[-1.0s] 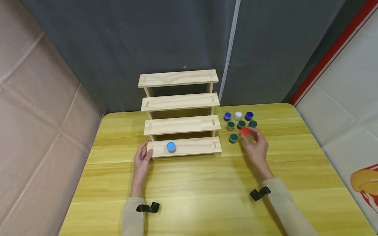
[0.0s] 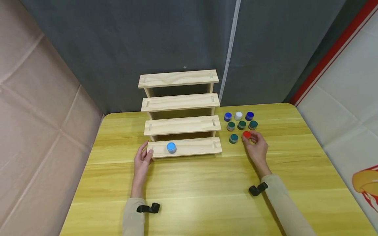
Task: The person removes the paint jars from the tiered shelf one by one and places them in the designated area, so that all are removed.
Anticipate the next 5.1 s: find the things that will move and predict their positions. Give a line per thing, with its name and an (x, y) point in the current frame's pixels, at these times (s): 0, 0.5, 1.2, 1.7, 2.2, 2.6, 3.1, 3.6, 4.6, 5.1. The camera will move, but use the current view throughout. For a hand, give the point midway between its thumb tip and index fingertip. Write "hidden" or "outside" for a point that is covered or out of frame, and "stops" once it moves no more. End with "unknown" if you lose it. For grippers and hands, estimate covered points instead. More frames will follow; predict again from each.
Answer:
light blue paint jar: (171, 147) (171, 147) (171, 147) (171, 147) (171, 147) (171, 147) (171, 147) (172, 147) (201, 139) (222, 132)
right hand: (248, 135) (248, 130) (227, 128) (204, 129) (181, 136) (173, 143) (170, 147) (170, 148) (199, 139) (222, 132)

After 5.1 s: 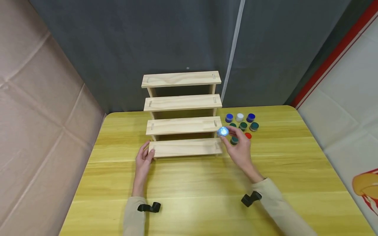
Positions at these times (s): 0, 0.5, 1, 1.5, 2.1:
light blue paint jar: (223, 132) (246, 128) (258, 129) (263, 134) (260, 138)
right hand: (224, 133) (247, 129) (260, 128) (263, 133) (261, 138)

